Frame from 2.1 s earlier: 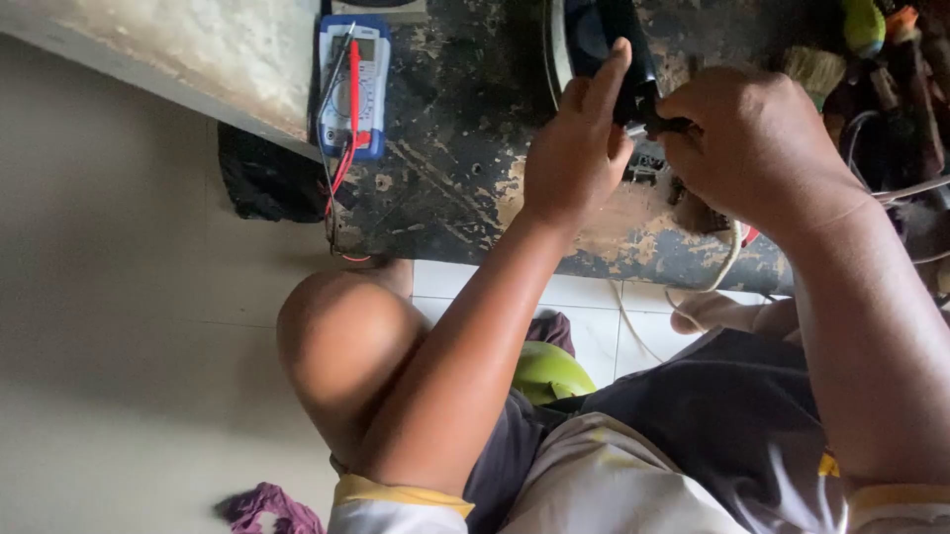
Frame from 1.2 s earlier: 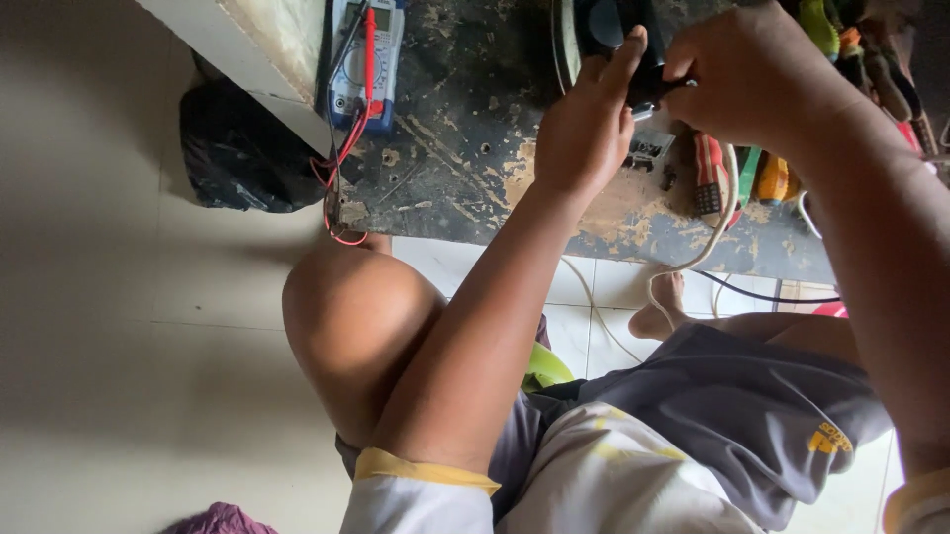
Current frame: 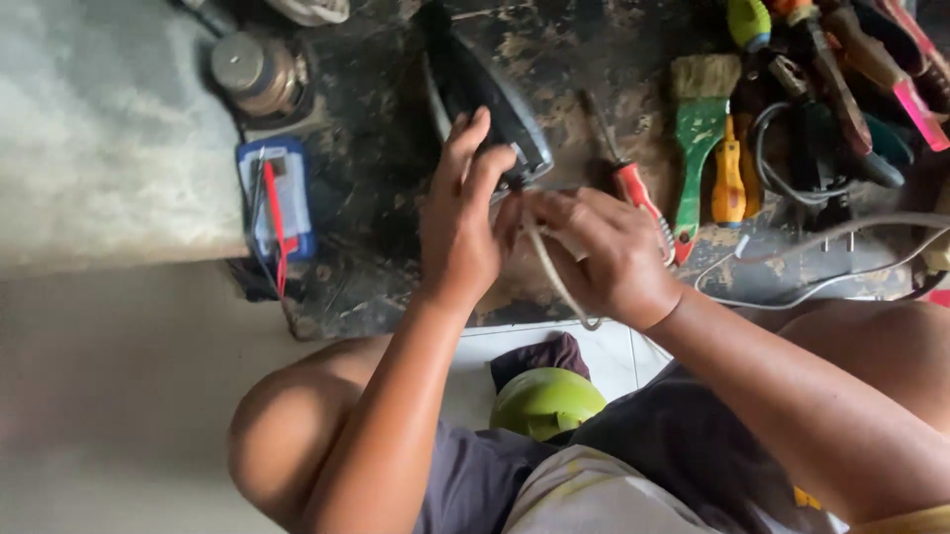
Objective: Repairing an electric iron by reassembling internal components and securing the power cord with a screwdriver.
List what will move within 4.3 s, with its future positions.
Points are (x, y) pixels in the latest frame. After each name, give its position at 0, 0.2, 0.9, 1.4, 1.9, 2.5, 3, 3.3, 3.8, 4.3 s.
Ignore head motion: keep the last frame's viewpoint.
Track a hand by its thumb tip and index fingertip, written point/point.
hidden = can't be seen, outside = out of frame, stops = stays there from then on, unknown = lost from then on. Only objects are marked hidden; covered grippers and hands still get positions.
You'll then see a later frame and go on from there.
black electric iron: (482, 101) (488, 89) (488, 79) (491, 80) (487, 80) (485, 79) (480, 80) (478, 81) (482, 80) (486, 89)
white braided power cord with black sleeve: (549, 267) (536, 253) (535, 249) (533, 253) (516, 253) (517, 252) (529, 259) (534, 260) (531, 249) (524, 255)
left hand: (522, 188)/(512, 153) (523, 188)/(511, 170) (527, 176)/(507, 170) (530, 179)/(512, 172) (519, 178)/(500, 174) (520, 179)/(503, 174) (520, 185)/(503, 178) (523, 184)/(504, 175) (498, 167)/(499, 154) (504, 171)/(506, 158)
right hand: (526, 236)/(523, 202) (535, 224)/(512, 199) (538, 190)/(538, 163) (517, 172)/(523, 162) (521, 185)/(507, 179) (527, 191)/(504, 177) (530, 194)/(512, 181) (521, 203)/(512, 186) (511, 181)/(516, 168) (511, 190)/(522, 182)

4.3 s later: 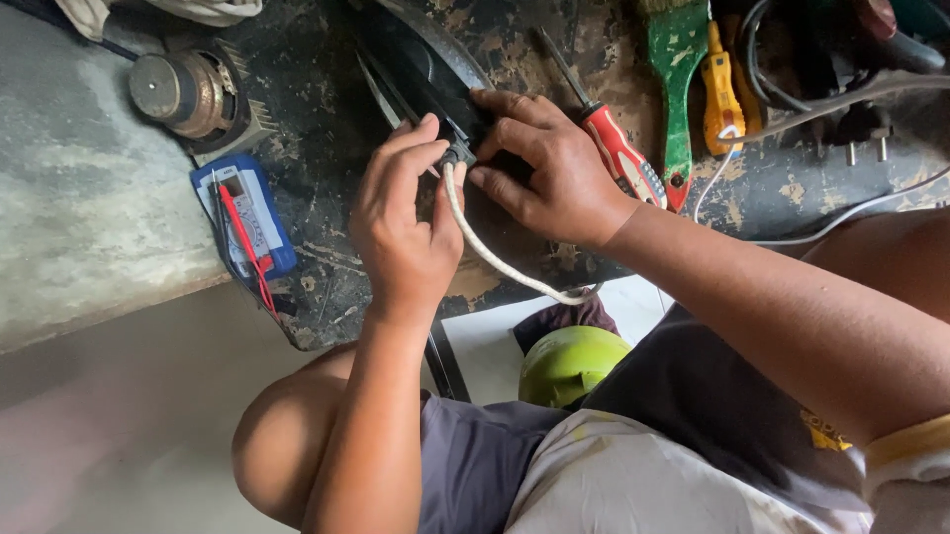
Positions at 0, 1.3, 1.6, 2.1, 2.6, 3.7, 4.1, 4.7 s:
black electric iron: (420, 68) (417, 87) (405, 95) (397, 105) (402, 107) (407, 111) (411, 100) (418, 101)
white braided power cord with black sleeve: (482, 249) (528, 209) (562, 198) (586, 184) (566, 198) (546, 202) (553, 189) (522, 196)
left hand: (447, 161)/(448, 146) (451, 170)/(445, 151) (471, 175)/(457, 148) (472, 181)/(448, 147) (467, 174)/(455, 161) (451, 173)/(440, 174) (467, 144)/(407, 111) (485, 150)/(398, 90)
right hand: (474, 173)/(485, 162) (471, 190)/(483, 161) (475, 181)/(490, 169) (501, 171)/(503, 167) (476, 168)/(483, 157) (480, 175)/(472, 156) (496, 159)/(492, 139) (469, 152)/(452, 136)

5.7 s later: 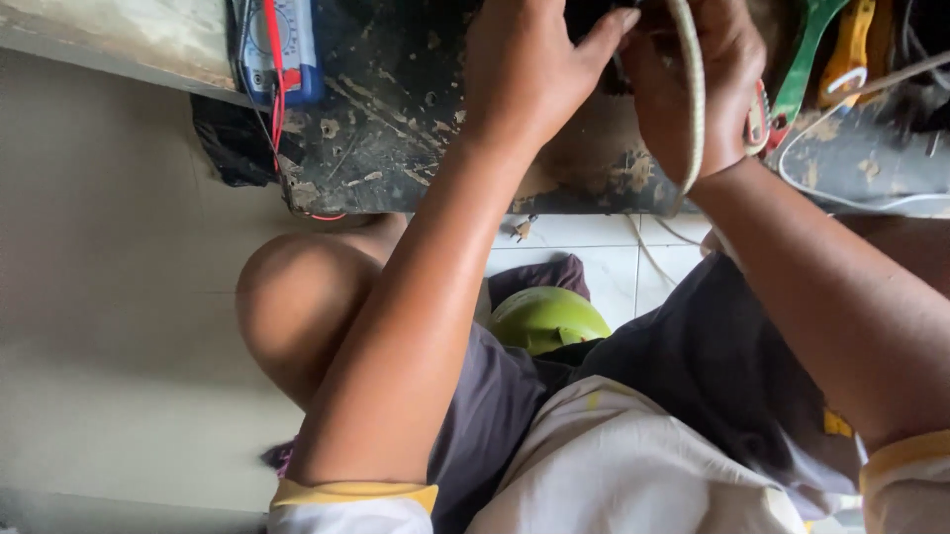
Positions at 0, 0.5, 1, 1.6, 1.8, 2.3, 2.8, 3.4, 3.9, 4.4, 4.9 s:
black electric iron: (594, 18) (610, 5) outside outside outside outside outside outside outside outside outside
white braided power cord with black sleeve: (695, 74) (734, 67) (774, 60) (765, 43) (751, 52) (742, 57) (752, 40) (730, 56) (723, 57) (725, 61) (679, 93)

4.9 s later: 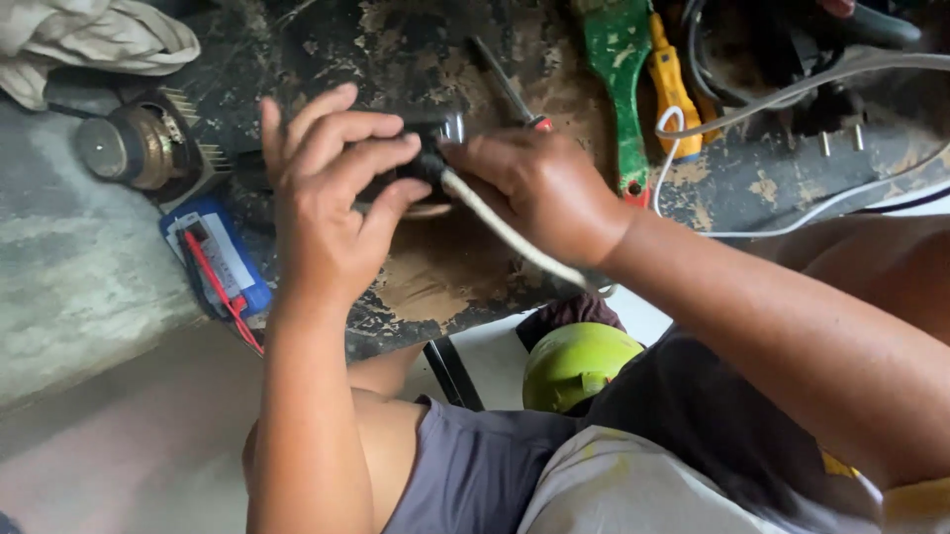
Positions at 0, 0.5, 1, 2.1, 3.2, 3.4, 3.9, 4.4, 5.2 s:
black electric iron: (378, 166) (354, 179) (352, 181) (361, 222) (370, 191) (371, 191) (369, 196) (372, 186) (374, 213)
white braided power cord with black sleeve: (502, 227) (458, 337) (436, 348) (455, 396) (410, 336) (412, 339) (421, 322) (431, 300) (426, 302)
left hand: (424, 176)/(415, 154) (397, 285)/(391, 252) (400, 288)/(389, 281) (426, 344)/(424, 332) (386, 294)/(370, 275) (378, 297)/(370, 276) (372, 287)/(366, 269) (356, 273)/(358, 257) (362, 270)/(368, 252)
right hand: (455, 181)/(438, 148) (426, 272)/(443, 271) (411, 286)/(417, 269) (427, 315)/(390, 285) (407, 286)/(424, 292) (401, 292)/(438, 295) (394, 299)/(440, 300) (410, 286)/(409, 274) (400, 288)/(413, 286)

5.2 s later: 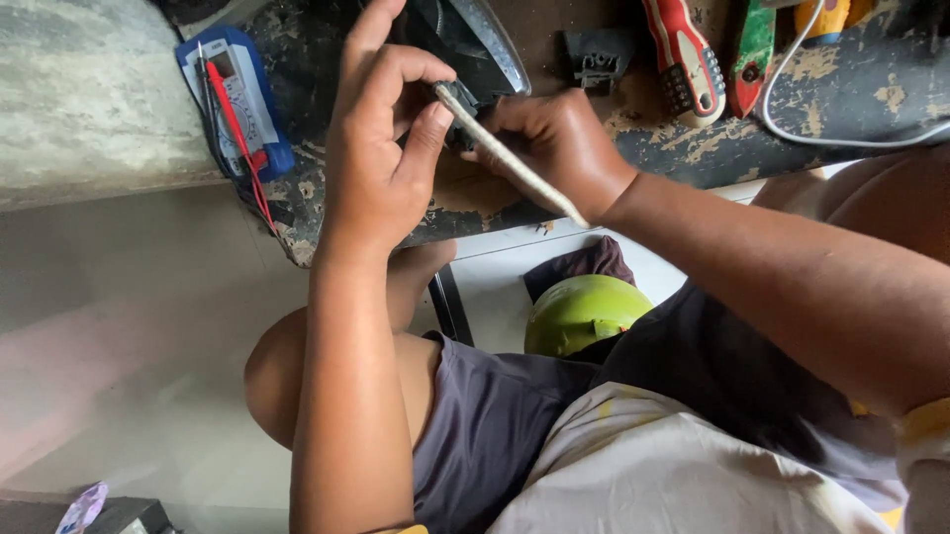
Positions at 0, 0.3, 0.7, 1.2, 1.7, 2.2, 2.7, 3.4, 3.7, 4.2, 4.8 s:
black electric iron: (457, 44) (463, 46) (459, 47) (463, 50) (461, 36) (458, 24) (453, 26) (454, 20) (447, 23) (437, 17) (439, 16)
white braided power cord with black sleeve: (505, 156) (497, 159) (520, 140) (516, 145) (509, 154) (496, 163) (506, 167) (500, 168) (506, 163) (511, 156) (503, 166)
left hand: (442, 98)/(449, 82) (441, 97)/(447, 78) (452, 92)/(447, 73) (447, 93)/(440, 72) (452, 90)/(449, 70) (449, 96)/(447, 81) (462, 96)/(465, 74) (458, 113)/(460, 80) (451, 117)/(459, 74) (457, 107)/(463, 73) (447, 115)/(454, 78)
right hand: (462, 155)/(476, 156) (459, 156)/(483, 160) (476, 146)/(504, 149) (469, 153)/(491, 149) (481, 142)/(501, 134) (494, 132)/(506, 133) (495, 130)/(520, 104) (506, 133)/(496, 133) (496, 108)/(503, 109) (504, 113)/(513, 103) (495, 124)/(511, 109)

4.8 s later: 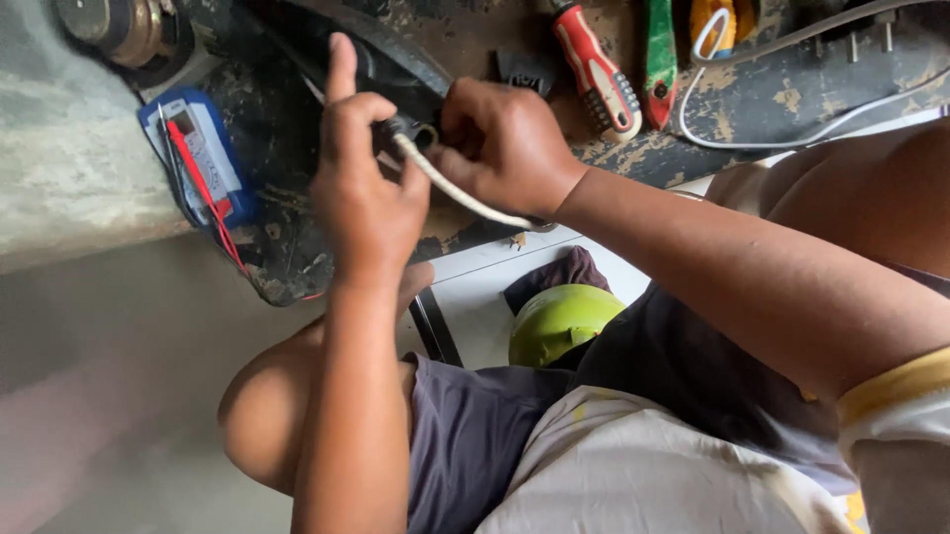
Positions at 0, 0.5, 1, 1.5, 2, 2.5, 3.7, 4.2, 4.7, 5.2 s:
black electric iron: (374, 62) (361, 82) (389, 82) (357, 64) (363, 66) (368, 68) (310, 39) (355, 59) (377, 48) (372, 48)
white braided power cord with black sleeve: (450, 190) (398, 140) (457, 75) (468, 130) (454, 83) (447, 81) (346, 124) (438, 140) (470, 156) (463, 158)
left hand: (392, 149)/(391, 116) (347, 76)/(304, 10) (372, 39)/outside (392, 93)/(366, 15) (358, 66)/outside (367, 55)/outside (292, 54)/outside (361, 104)/(333, 18) (404, 132)/(405, 53) (406, 126)/(402, 44)
right hand: (439, 152)/(452, 138) (435, 135)/(423, 108) (467, 108)/(427, 71) (465, 149)/(443, 123) (421, 97)/(438, 91) (407, 64)/(467, 82) (367, 100)/(369, 1) (398, 106)/(403, 43) (466, 92)/(480, 86) (462, 122)/(444, 115)

